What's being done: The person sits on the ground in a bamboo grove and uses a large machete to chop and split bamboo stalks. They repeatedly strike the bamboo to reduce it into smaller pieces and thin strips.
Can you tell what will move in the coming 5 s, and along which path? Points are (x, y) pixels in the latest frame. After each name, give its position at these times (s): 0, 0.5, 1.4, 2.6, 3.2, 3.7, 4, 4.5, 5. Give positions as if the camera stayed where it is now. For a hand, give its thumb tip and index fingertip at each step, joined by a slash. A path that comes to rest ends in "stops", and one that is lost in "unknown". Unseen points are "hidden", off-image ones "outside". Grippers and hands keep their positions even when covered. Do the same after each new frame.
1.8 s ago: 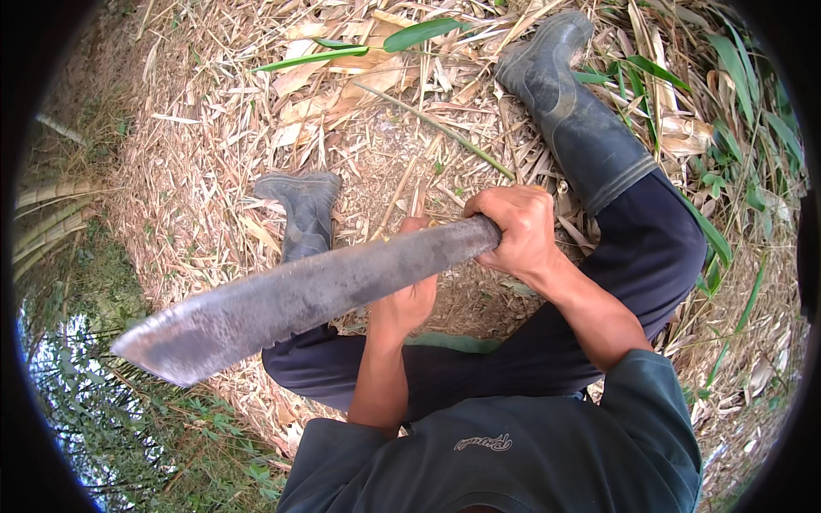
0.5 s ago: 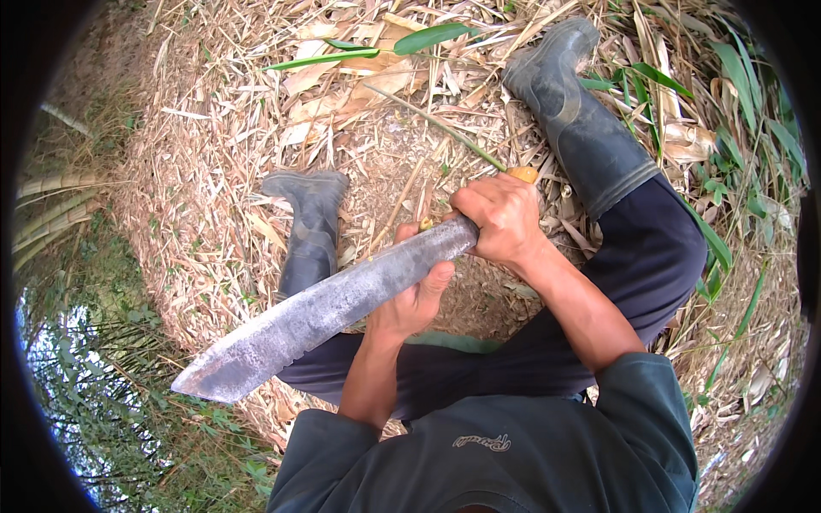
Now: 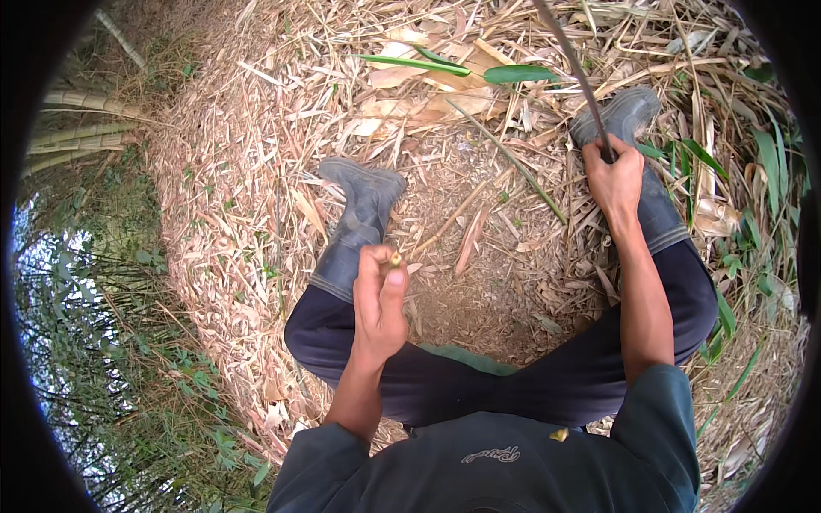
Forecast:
machete with wooden handle: (580, 77) (418, 290) (566, 87) (432, 275) (446, 266) (446, 152) (407, 285) (425, 299) (430, 290)
thin green bamboo stick: (395, 260) (455, 247) (442, 296) (481, 234) (489, 225) (434, 234) (471, 238) (482, 244) (487, 241)
left hand: (397, 269)/(402, 274) (454, 262)/(464, 252) (468, 297)/(458, 297) (489, 262)/(492, 241) (523, 265)/(506, 242) (442, 246)/(448, 245) (468, 252)/(477, 245) (482, 256)/(478, 255) (516, 289)/(504, 232)
right hand: (589, 148)/(589, 150) (499, 254)/(517, 237) (580, 160)/(587, 163) (511, 239)/(528, 228) (523, 219)/(539, 215) (547, 187)/(559, 193) (502, 244)/(514, 232) (502, 230)/(522, 240) (507, 224)/(529, 236)

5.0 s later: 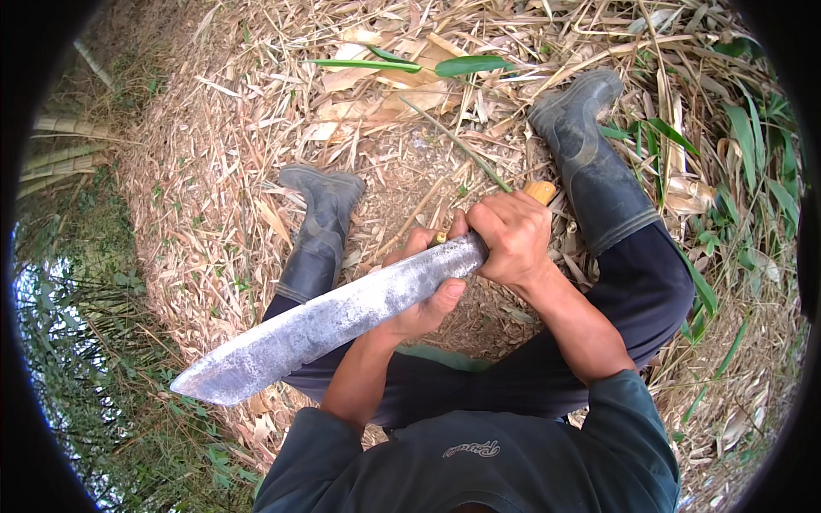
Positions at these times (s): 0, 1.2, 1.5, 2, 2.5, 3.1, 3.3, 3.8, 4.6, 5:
machete with wooden handle: (385, 292) (384, 297) (388, 302) (395, 311) (396, 230) (396, 319) (396, 318) (399, 314) (396, 272) (402, 314)
thin green bamboo stick: (437, 239) (417, 249) (422, 251) (424, 259) (403, 336) (421, 268) (418, 268) (418, 269) (423, 265) (425, 263)
left hand: (471, 287)/(456, 228) (416, 266)/(416, 253) (429, 264)/(425, 248) (463, 299)/(440, 256) (454, 351)/(431, 336) (427, 285)/(421, 267) (429, 290)/(421, 267) (455, 307)/(429, 268) (433, 272)/(435, 257) (435, 278)/(429, 263)
right hand: (459, 219)/(484, 230) (466, 231)/(484, 231) (462, 243)/(476, 234) (464, 241)/(479, 234) (495, 189)/(506, 185) (465, 267)/(471, 241) (465, 267)/(470, 242) (462, 256)/(474, 241) (480, 232)/(493, 219) (473, 265)/(478, 239)

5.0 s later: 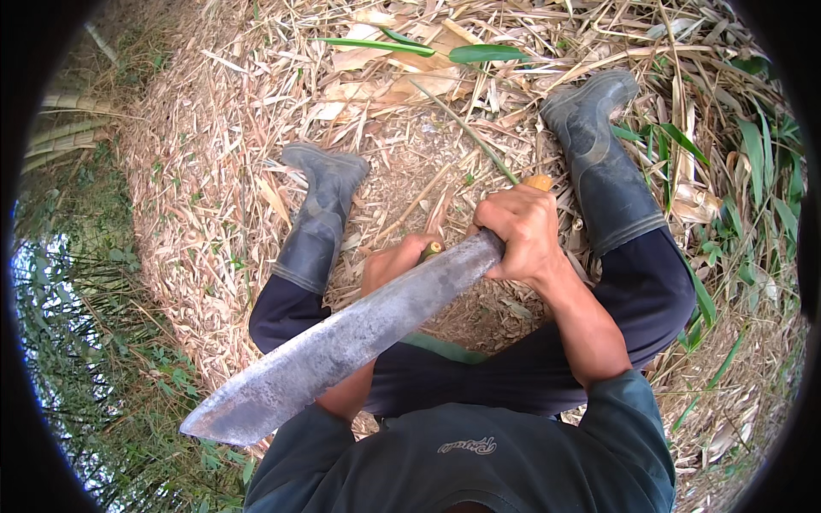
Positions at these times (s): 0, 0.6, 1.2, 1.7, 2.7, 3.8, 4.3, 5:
machete with wooden handle: (403, 301) (404, 298) (405, 297) (407, 298) (412, 293) (396, 304) (395, 290) (389, 289)
left hand: (440, 267)/(434, 250) (453, 287)/(440, 252) (475, 309)/(428, 269) (477, 309)/(430, 268) (477, 304)/(425, 260) (430, 272)/(425, 258) (428, 264)/(419, 260) (438, 265)/(439, 254)

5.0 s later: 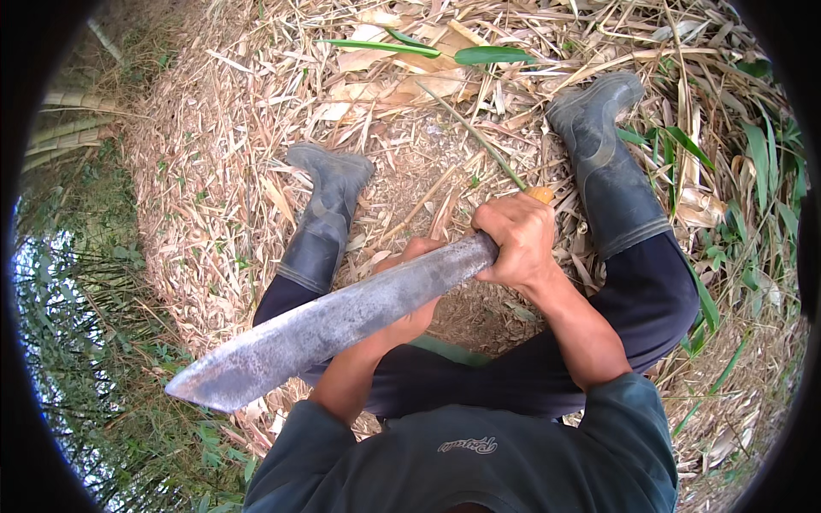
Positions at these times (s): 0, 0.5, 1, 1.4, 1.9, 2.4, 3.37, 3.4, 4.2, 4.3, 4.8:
machete with wooden handle: (394, 291) (398, 313) (397, 310) (398, 294) (437, 128) (396, 318) (439, 129) (416, 179) (391, 324) (392, 320) (466, 120)
thin green bamboo stick: (435, 255) (436, 260) (441, 255) (438, 249) (417, 267) (431, 267) (408, 277) (415, 275) (428, 271) (429, 270) (419, 343)
left hand: (443, 269)/(444, 258) (441, 279)/(440, 264) (442, 279)/(439, 265) (434, 275)/(432, 265) (422, 276)/(424, 272) (434, 289)/(430, 265) (421, 284)/(422, 275) (422, 281)/(424, 271) (437, 289)/(433, 269) (437, 286)/(433, 267) (452, 333)/(449, 318)
right hand: (474, 247)/(488, 227) (471, 263)/(483, 243) (470, 258)/(485, 239) (469, 247)/(486, 234) (522, 195)/(530, 199) (461, 268)/(481, 248) (514, 202)/(521, 205) (499, 215)/(510, 213) (462, 277)/(474, 256) (462, 276)/(474, 255) (514, 191)/(521, 192)

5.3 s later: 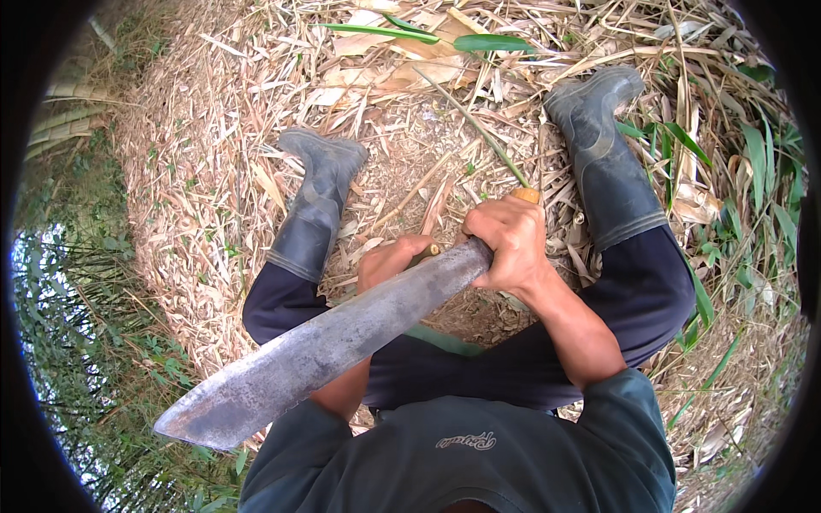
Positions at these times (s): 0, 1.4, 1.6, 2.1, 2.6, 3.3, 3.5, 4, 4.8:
machete with wooden handle: (387, 309) (397, 210) (391, 308) (391, 312) (393, 323) (388, 227) (394, 328) (392, 323) (399, 323)
thin green bamboo stick: (426, 253) (421, 263) (423, 254) (386, 270) (384, 272) (382, 271) (378, 269) (390, 278) (393, 275)
right hand: (462, 261)/(476, 237) (494, 207)/(505, 207) (467, 255)/(481, 233) (465, 259)/(478, 239) (465, 265)/(474, 241) (488, 208)/(498, 210) (461, 261)/(476, 240) (462, 265)/(475, 241) (467, 267)/(477, 241)

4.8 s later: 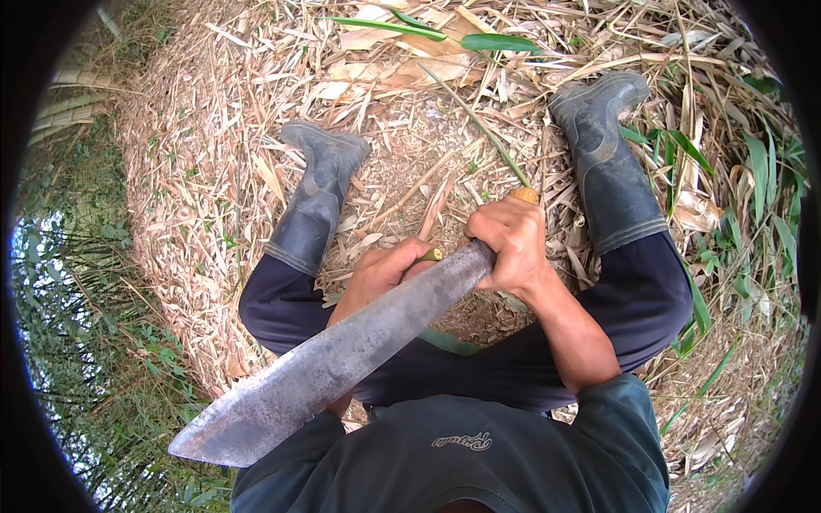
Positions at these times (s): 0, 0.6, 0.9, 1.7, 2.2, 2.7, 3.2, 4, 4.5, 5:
machete with wooden handle: (395, 321) (393, 324) (394, 322) (394, 303) (392, 312) (476, 114) (390, 295) (465, 107) (492, 171) (485, 176)
thin green bamboo stick: (391, 272) (381, 274) (379, 272) (388, 262) (385, 265) (396, 297) (381, 262) (399, 311) (374, 222) (383, 202)
left hand: (435, 270)/(434, 260) (435, 274)/(431, 258) (436, 283)/(427, 271) (442, 270)/(441, 245) (435, 268)/(435, 248) (454, 310)/(447, 295) (435, 270)/(427, 242) (459, 320)/(447, 298) (291, 192)/(332, 219) (299, 184)/(317, 170)
right hand: (465, 265)/(477, 240) (467, 267)/(478, 243) (464, 254)/(477, 236) (473, 256)/(488, 234) (468, 259)/(480, 238) (515, 182)/(520, 183) (469, 256)/(484, 231) (507, 184)/(520, 186) (503, 207)/(522, 209) (442, 227)/(455, 231)

